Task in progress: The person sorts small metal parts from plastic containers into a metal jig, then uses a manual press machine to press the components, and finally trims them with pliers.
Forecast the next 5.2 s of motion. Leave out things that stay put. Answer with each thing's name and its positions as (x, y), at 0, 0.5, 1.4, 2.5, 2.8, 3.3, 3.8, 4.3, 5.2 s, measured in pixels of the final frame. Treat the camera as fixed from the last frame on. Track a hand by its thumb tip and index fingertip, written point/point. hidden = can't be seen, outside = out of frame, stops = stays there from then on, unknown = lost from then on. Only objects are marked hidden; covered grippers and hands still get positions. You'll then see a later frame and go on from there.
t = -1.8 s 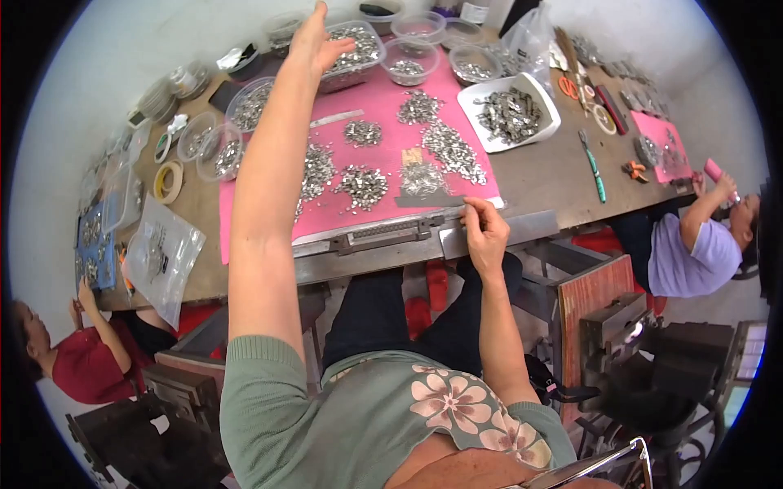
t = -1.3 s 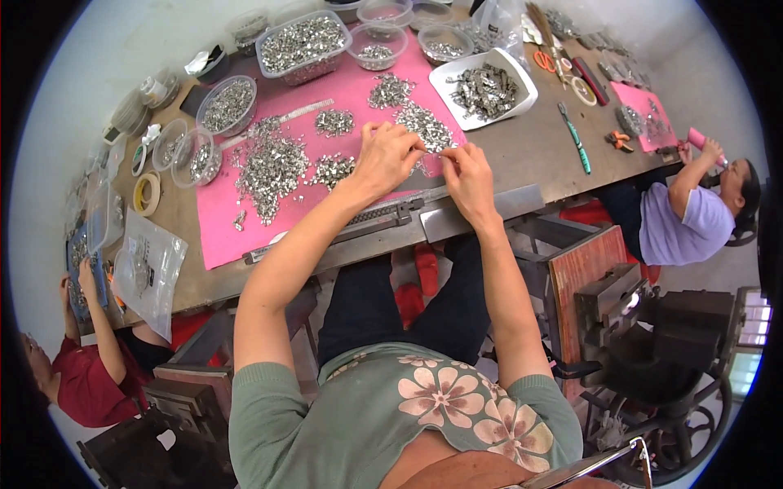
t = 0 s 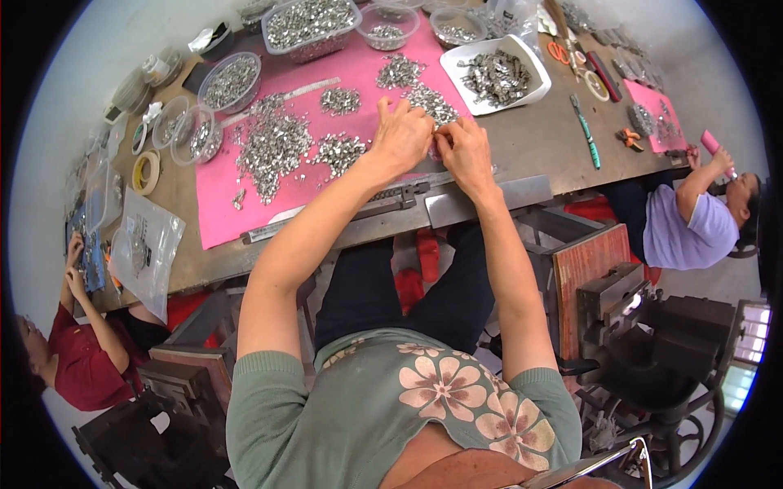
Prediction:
long metal jig: (369, 204) (369, 204) (373, 203) (366, 210) (358, 208) (344, 212) stops
left hand: (427, 137)/(425, 133) (420, 132)/(421, 130) (397, 198)/(378, 175) (367, 190)/(361, 162) (358, 185)/(354, 160) (278, 188)/(278, 176) (303, 176)/(300, 173) (301, 184)/(297, 183) (342, 210)/(336, 204)
right hand: (438, 135)/(440, 134) (395, 194)/(397, 189) (471, 157)/(471, 152) (410, 196)/(411, 193) (408, 189)/(410, 184) (407, 190)/(410, 182) (319, 158)/(307, 149) (344, 175)/(328, 170) (359, 200)/(359, 195)

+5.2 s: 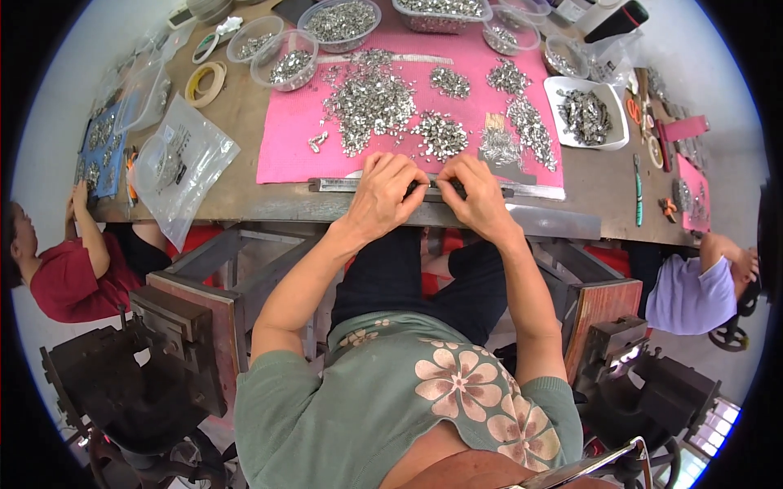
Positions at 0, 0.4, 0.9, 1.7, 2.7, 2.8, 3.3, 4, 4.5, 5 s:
left hand: (421, 187)/(419, 180) (414, 181)/(414, 174) (398, 136)/(399, 131) (397, 137)/(396, 134) (389, 140)/(387, 136) (389, 141)/(389, 135) (384, 139)/(384, 134) (388, 160)/(388, 156) (433, 188)/(433, 182) (405, 155)/(395, 124)
right hand: (442, 183)/(446, 178) (438, 175)/(439, 169) (429, 151)/(431, 147) (446, 189)/(447, 184) (405, 140)/(404, 134) (407, 140)/(404, 134) (407, 145)/(402, 139) (402, 139)/(401, 133) (458, 186)/(461, 180) (459, 187)/(456, 177)

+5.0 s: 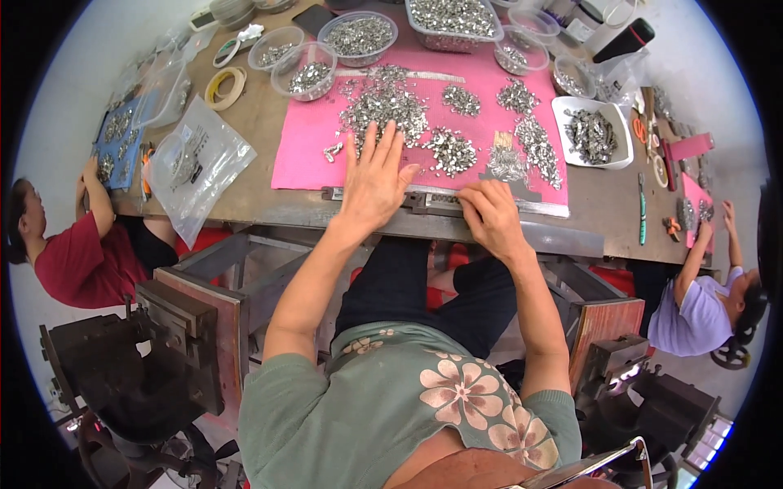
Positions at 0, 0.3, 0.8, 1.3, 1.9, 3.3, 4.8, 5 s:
left hand: (415, 169)/(406, 139) (410, 193)/(407, 164) (389, 152)/(390, 147) (395, 153)/(393, 148) (390, 161)/(388, 158) (391, 160)/(390, 157) (457, 203)/(457, 199) (457, 203)/(460, 199)
right hand: (465, 202)/(462, 193) (460, 179)/(456, 171) (412, 159)/(408, 152) (423, 158)/(423, 153) (467, 205)/(469, 200) (410, 151)/(411, 147) (490, 182)/(488, 178) (485, 191)/(488, 188)

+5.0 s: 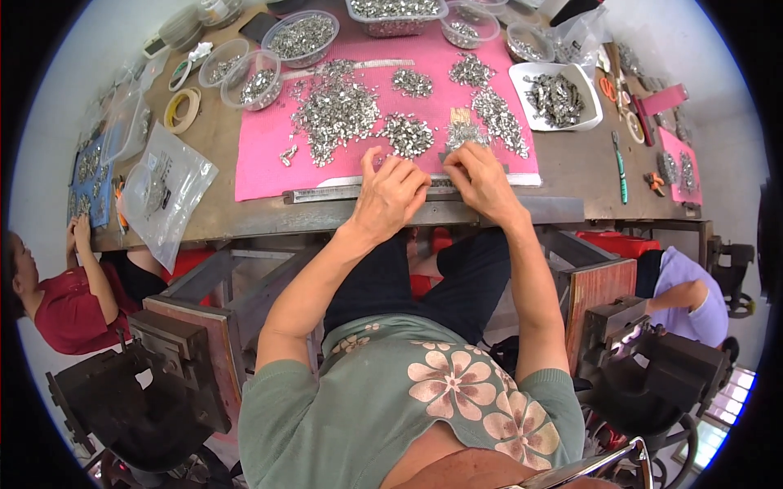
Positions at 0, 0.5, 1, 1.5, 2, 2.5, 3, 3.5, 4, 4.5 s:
left hand: (422, 187)/(424, 182) (371, 163)/(371, 157) (354, 138)/(355, 132) (417, 183)/(416, 178) (428, 186)/(427, 182) (428, 187)/(421, 167) (383, 211)/(370, 200) (384, 211)/(372, 199) (387, 165)/(378, 160) (390, 156)/(385, 151)
right hand: (449, 170)/(452, 167) (439, 190)/(440, 185) (449, 183)/(449, 176) (458, 179)/(458, 172) (459, 177)/(460, 171) (462, 184)/(466, 173) (456, 207)/(471, 192) (456, 208)/(471, 191) (437, 161)/(433, 143) (417, 132)/(414, 125)

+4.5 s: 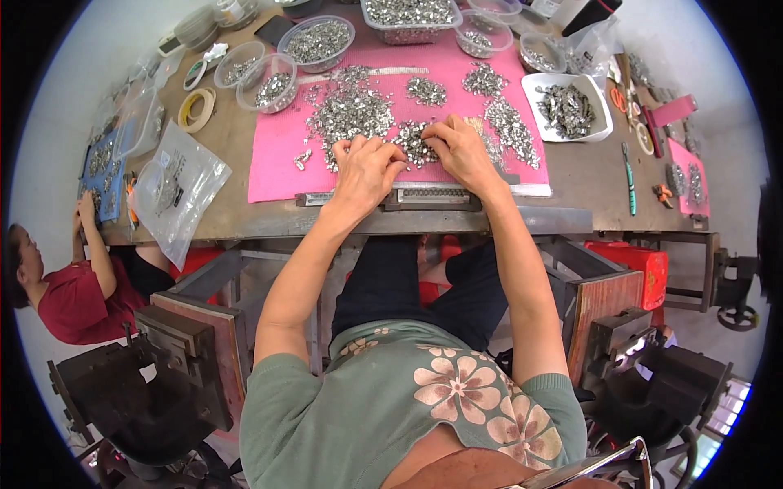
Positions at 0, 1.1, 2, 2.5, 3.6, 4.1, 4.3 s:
left hand: (403, 163)/(398, 158) (404, 174)/(399, 169) (407, 194)/(404, 189) (400, 189)/(403, 183) (402, 214)/(394, 186) (402, 212)/(392, 186) (398, 171)/(397, 164)
right hand: (430, 140)/(427, 134) (447, 165)/(445, 159) (447, 169)/(448, 165) (435, 179)/(435, 175) (442, 172)/(443, 168) (429, 193)/(429, 187) (453, 165)/(453, 160)

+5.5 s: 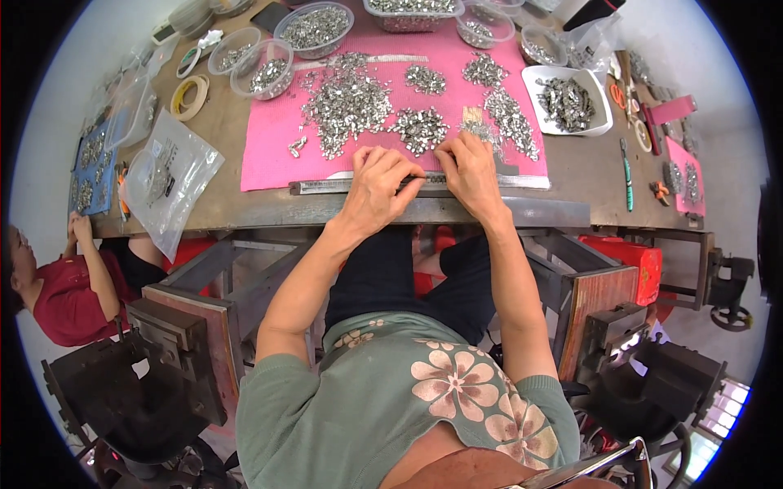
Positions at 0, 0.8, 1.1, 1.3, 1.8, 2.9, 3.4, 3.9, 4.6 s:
left hand: (418, 182)/(416, 176) (401, 142)/(397, 135) (400, 139)/(394, 133) (398, 140)/(394, 139) (397, 142)/(395, 139) (421, 177)/(423, 152) (415, 161)/(416, 158) (440, 178)/(438, 173) (437, 184)/(441, 174)
right hand: (440, 154)/(443, 150) (433, 149)/(435, 144) (439, 161)/(439, 156) (441, 182)/(440, 170) (442, 144)/(445, 142) (455, 169)/(448, 157) (441, 154)/(444, 149) (462, 172)/(463, 168) (449, 146)/(450, 140)

